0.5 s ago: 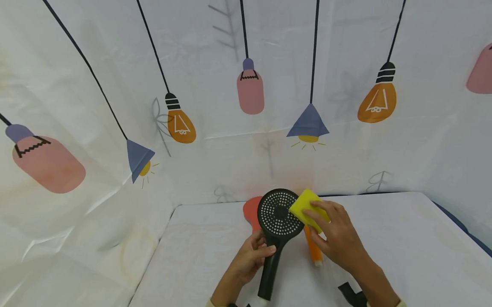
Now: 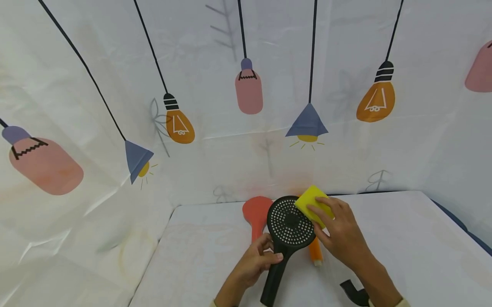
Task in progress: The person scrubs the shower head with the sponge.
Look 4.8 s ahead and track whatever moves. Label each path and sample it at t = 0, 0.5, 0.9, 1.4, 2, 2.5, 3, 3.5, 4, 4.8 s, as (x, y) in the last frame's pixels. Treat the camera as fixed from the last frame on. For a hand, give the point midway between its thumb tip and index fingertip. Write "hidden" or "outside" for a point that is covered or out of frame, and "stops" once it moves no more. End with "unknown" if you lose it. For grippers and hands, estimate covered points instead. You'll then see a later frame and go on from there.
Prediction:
black shower head: (286, 241) (285, 241) (280, 236) (278, 235) (281, 236) (286, 244) (291, 249) (291, 246) (290, 246) (294, 249)
yellow sponge: (314, 206) (305, 212) (289, 222) (281, 229) (288, 224) (301, 213) (305, 210) (284, 227) (280, 230) (314, 206)
left hand: (283, 252) (281, 253) (277, 246) (275, 244) (278, 246) (282, 254) (286, 258) (285, 254) (284, 251) (287, 257)
right hand: (317, 218) (306, 225) (290, 238) (283, 245) (290, 240) (301, 225) (305, 222) (285, 243) (283, 247) (314, 217)

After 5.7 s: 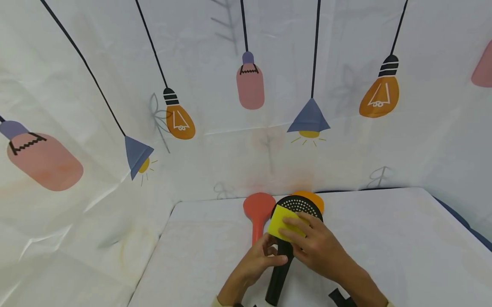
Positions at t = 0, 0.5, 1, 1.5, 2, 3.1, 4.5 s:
black shower head: (289, 241) (287, 238) (289, 240) (287, 239) (280, 235) (269, 228) (273, 231)
yellow sponge: (288, 225) (286, 232) (309, 209) (315, 206) (300, 214) (275, 241) (282, 235)
left hand: (287, 247) (283, 239) (284, 240) (281, 236) (271, 229) (256, 223) (261, 226)
right hand: (289, 240) (290, 248) (311, 226) (314, 218) (300, 228) (278, 259) (285, 252)

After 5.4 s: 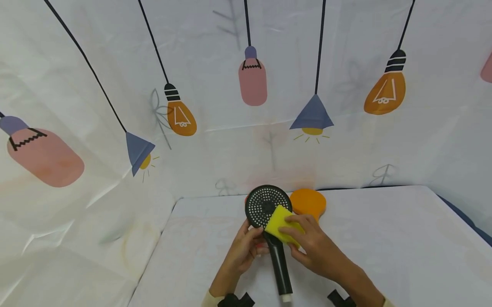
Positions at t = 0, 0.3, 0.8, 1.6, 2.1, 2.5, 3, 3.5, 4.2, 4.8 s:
black shower head: (272, 229) (267, 225) (261, 222) (265, 223) (269, 228) (270, 227) (270, 226) (268, 226) (270, 229) (271, 230)
yellow sponge: (285, 226) (277, 241) (273, 266) (273, 248) (281, 224) (278, 232) (277, 249) (274, 276) (272, 269) (272, 252)
left hand: (261, 222) (256, 221) (251, 219) (255, 220) (259, 222) stops
right hand: (287, 243) (280, 258) (278, 285) (278, 264) (283, 240) (282, 249) (280, 267) (279, 297) (277, 291) (276, 272)

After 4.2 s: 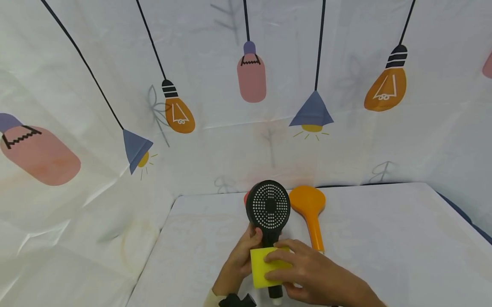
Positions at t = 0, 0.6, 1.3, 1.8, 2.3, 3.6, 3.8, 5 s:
black shower head: (270, 227) (270, 228) (268, 229) (267, 227) (266, 224) (275, 230) (278, 232) (283, 239)
yellow sponge: (271, 267) (272, 251) (275, 235) (276, 240) (279, 268) (281, 251) (282, 243) (286, 232)
left hand: (263, 221) (261, 220) (262, 227) (257, 224) (256, 223) (261, 224) (264, 224) (272, 226)
right hand: (277, 289) (275, 270) (280, 253) (282, 259) (288, 286) (285, 269) (286, 260) (287, 249)

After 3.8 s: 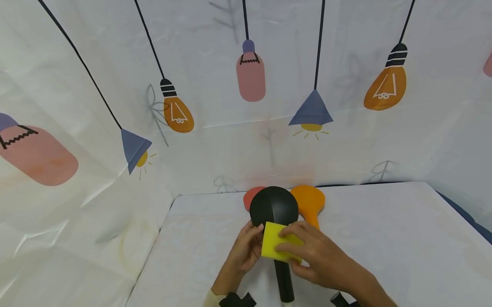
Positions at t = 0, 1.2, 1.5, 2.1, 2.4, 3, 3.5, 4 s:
black shower head: (278, 232) (283, 239) (281, 238) (272, 232) (271, 232) (278, 238) stops
yellow sponge: (281, 243) (286, 232) (283, 242) (275, 261) (275, 271) (279, 257) stops
right hand: (285, 260) (287, 249) (283, 261) (276, 283) (278, 295) (283, 278) (286, 270) (284, 273)

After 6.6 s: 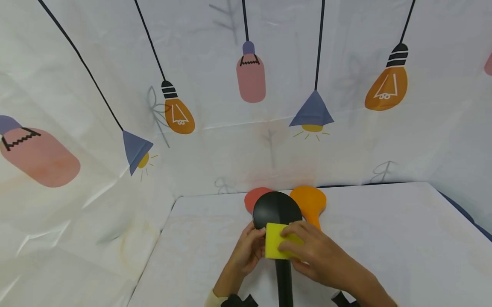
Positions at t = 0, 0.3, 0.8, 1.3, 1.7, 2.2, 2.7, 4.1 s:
black shower head: (280, 238) (281, 239) (278, 236) (270, 229) (265, 223) (263, 222) (263, 223) (273, 231)
yellow sponge: (284, 242) (286, 232) (283, 237) (278, 250) (277, 262) (278, 275) (274, 272) (287, 223)
left hand: (268, 226) (271, 226) (265, 223) (255, 219) (250, 216) (248, 215) (249, 220) (259, 224)
right hand: (287, 259) (289, 249) (284, 255) (280, 269) (279, 282) (279, 296) (278, 291) (289, 238)

